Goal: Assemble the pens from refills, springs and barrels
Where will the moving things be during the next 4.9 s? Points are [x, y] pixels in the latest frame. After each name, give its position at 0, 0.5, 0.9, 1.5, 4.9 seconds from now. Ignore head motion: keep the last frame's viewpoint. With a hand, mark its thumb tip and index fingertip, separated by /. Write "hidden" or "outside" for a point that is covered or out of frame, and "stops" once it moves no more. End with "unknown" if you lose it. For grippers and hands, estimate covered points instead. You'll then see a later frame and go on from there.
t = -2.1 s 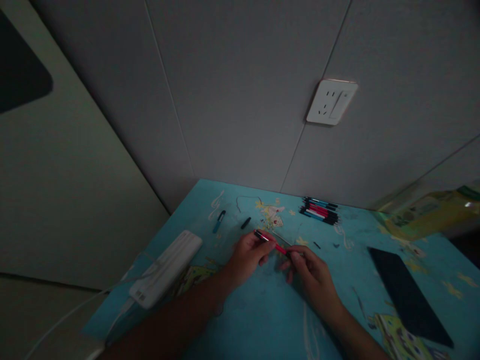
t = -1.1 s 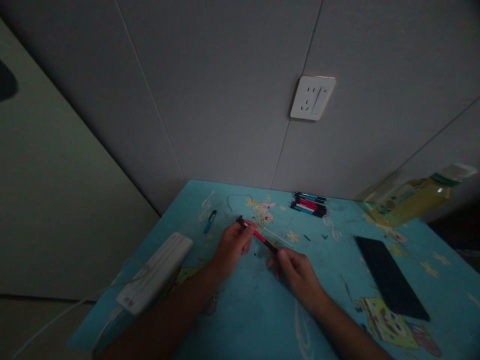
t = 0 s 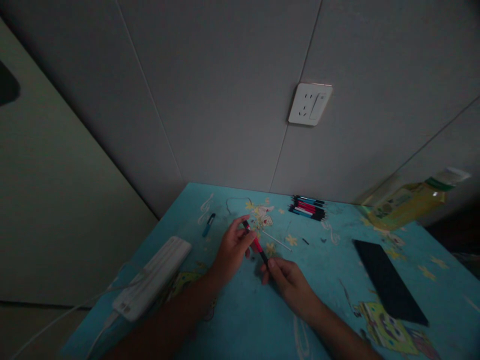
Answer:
red pen with black grip: [257, 245] [257, 260] [256, 264] [255, 263] hidden
left hand: [255, 231]/[251, 219] [262, 242]/[260, 227] [264, 244]/[263, 231] [261, 243]/[255, 229] unknown
right hand: [269, 261]/[262, 278] [269, 262]/[263, 273] [266, 265]/[258, 273] [373, 277]/[392, 264] [282, 317]/[281, 287]

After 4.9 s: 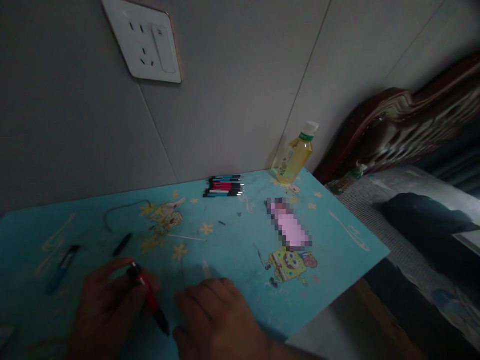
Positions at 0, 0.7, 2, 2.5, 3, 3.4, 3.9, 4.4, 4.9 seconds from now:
black pen grip section: [122, 244] [122, 244] [133, 238] [146, 251] [148, 248] [143, 252] [137, 247] [136, 247] [156, 256]
thin white pen refill: [187, 238] [187, 238] [203, 208] [207, 222] [166, 244] [155, 256] [180, 240] [184, 239] [180, 247]
small pen spring: [222, 223] [222, 223] hidden hidden hidden hidden [181, 250] [179, 250] hidden
right hand: [175, 338]/[174, 301] [233, 203]/[229, 201] [213, 219]/[209, 211] [217, 224]/[220, 227] [170, 253]/[174, 260] [162, 266]/[169, 272] [170, 249]/[175, 250] [173, 247]/[179, 242] [171, 259]/[171, 256]

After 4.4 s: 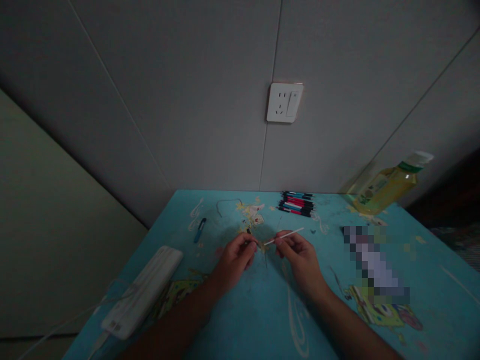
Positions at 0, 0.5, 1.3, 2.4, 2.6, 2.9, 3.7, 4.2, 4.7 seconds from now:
black pen grip section: [248, 231] [255, 242] [256, 245] [260, 248] [263, 250] [263, 248] [261, 244] [264, 246] [275, 246]
thin white pen refill: [284, 236] [278, 242] [268, 247] [296, 229] [290, 232] [287, 233] [272, 244] [281, 241] [285, 235]
left hand: [256, 244]/[258, 246] [261, 260]/[262, 258] [257, 263]/[260, 258] [260, 257]/[261, 241] [261, 258]/[266, 244] [260, 255]/[263, 247] [256, 249]/[257, 243] [261, 251]/[262, 247] [207, 222]/[207, 219]
right hand: [278, 239]/[276, 238] [272, 248]/[269, 246] [265, 259]/[263, 259] [281, 236]/[280, 231] [278, 240]/[276, 235] [277, 238]/[268, 240] [278, 236]/[266, 238] [274, 243]/[269, 245] [282, 238]/[275, 241]

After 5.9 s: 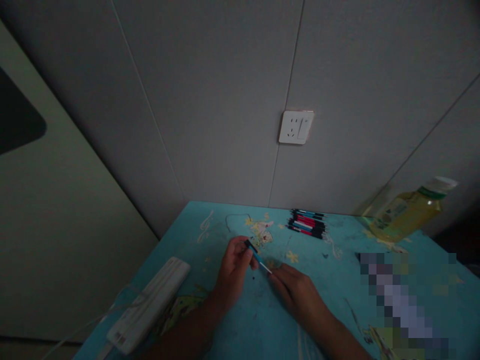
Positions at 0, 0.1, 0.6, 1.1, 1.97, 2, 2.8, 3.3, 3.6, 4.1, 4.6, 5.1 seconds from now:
blue pen barrel with clip: [255, 254] [250, 250] [255, 255] [261, 254] [262, 254] [262, 255] [259, 255] [264, 255] [266, 258] [262, 258] [253, 243] [258, 249]
black pen grip section: hidden hidden hidden [293, 263] [282, 259] [283, 259] [281, 262] [284, 262] [286, 266] [279, 265] [272, 242] [279, 251]
small metal pen tip cone: [325, 255] [325, 255] [325, 255] [325, 255] [325, 255] [325, 255] [325, 255] [325, 255] [325, 255] [325, 255] [310, 254] [294, 253]
left hand: [249, 249]/[247, 240] [245, 246]/[242, 238] [252, 252]/[247, 241] [257, 256]/[252, 251] [254, 256]/[251, 251] [254, 256]/[251, 251] [253, 253]/[251, 248] [255, 255]/[254, 251] [257, 258]/[256, 255] [253, 253]/[254, 251] [247, 246]/[247, 241] [251, 250]/[253, 246]
right hand: [273, 278]/[269, 285] [273, 277]/[269, 285] [274, 277]/[271, 279] [286, 264]/[280, 258] [291, 259]/[280, 266] [293, 257]/[282, 270] [290, 260]/[285, 270] [289, 261]/[283, 262] [293, 257]/[287, 274] [289, 263]/[285, 280] [325, 255]/[326, 255] [298, 254]/[295, 251]

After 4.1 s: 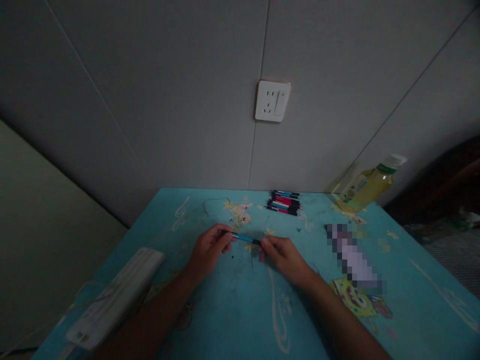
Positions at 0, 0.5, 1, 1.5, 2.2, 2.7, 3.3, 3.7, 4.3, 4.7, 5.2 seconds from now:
blue pen barrel with clip: [240, 237] [231, 224] [236, 229] [240, 231] [245, 235] [244, 235] [245, 235] [240, 231] [238, 233] [228, 231] [225, 234]
black pen grip section: [257, 242] [250, 222] [256, 229] [261, 232] [265, 232] [265, 235] [265, 237] [261, 232] [259, 239] [247, 242] [240, 253]
small metal pen tip cone: [299, 229] [286, 229] [270, 229] [269, 232] hidden hidden hidden [270, 232] hidden hidden hidden
left hand: [231, 234]/[232, 231] [225, 227]/[226, 223] [229, 231]/[231, 227] [232, 235]/[234, 229] [234, 239]/[237, 235] [234, 238]/[236, 233] [234, 238]/[237, 234] [231, 235]/[234, 229] [230, 233]/[231, 224] [226, 228]/[223, 221] [224, 228]/[219, 214]
right hand: [266, 239]/[262, 255] [299, 229]/[300, 229] [274, 230]/[272, 228] [270, 235]/[267, 232] [274, 231]/[270, 235] [273, 231]/[273, 248] [275, 229]/[273, 251] [269, 235]/[267, 230] [268, 237]/[267, 256] [254, 249]/[254, 258] [248, 256]/[241, 276]

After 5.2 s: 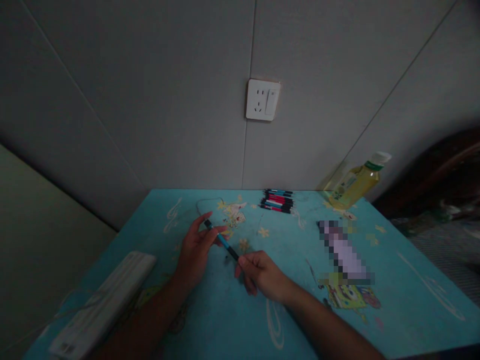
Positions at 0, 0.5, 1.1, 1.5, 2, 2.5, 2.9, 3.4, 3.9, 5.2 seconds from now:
blue pen barrel with clip: [217, 235] [222, 231] [224, 234] [256, 215] [269, 210] stops
black pen grip section: [233, 253] [227, 258] [235, 255] [272, 220] [283, 213] stops
small metal pen tip cone: hidden [230, 270] hidden hidden hidden hidden hidden [288, 216] [288, 216] hidden
left hand: [217, 229]/[211, 215] [225, 235]/[215, 215] [227, 237]/[218, 219] [224, 234]/[224, 227] [232, 245]/[235, 244] [233, 247]/[236, 245] [235, 256]/[242, 253] [240, 267]/[233, 275] [241, 272]/[238, 275] [243, 275]/[235, 281]
right hand: [241, 255]/[235, 277] [242, 253]/[242, 270] [237, 263]/[239, 266] [277, 224]/[273, 220] [288, 216]/[287, 212] [287, 217]/[284, 212] [290, 215]/[288, 215] [264, 241]/[257, 239] [247, 259]/[251, 266] [284, 221]/[282, 211]

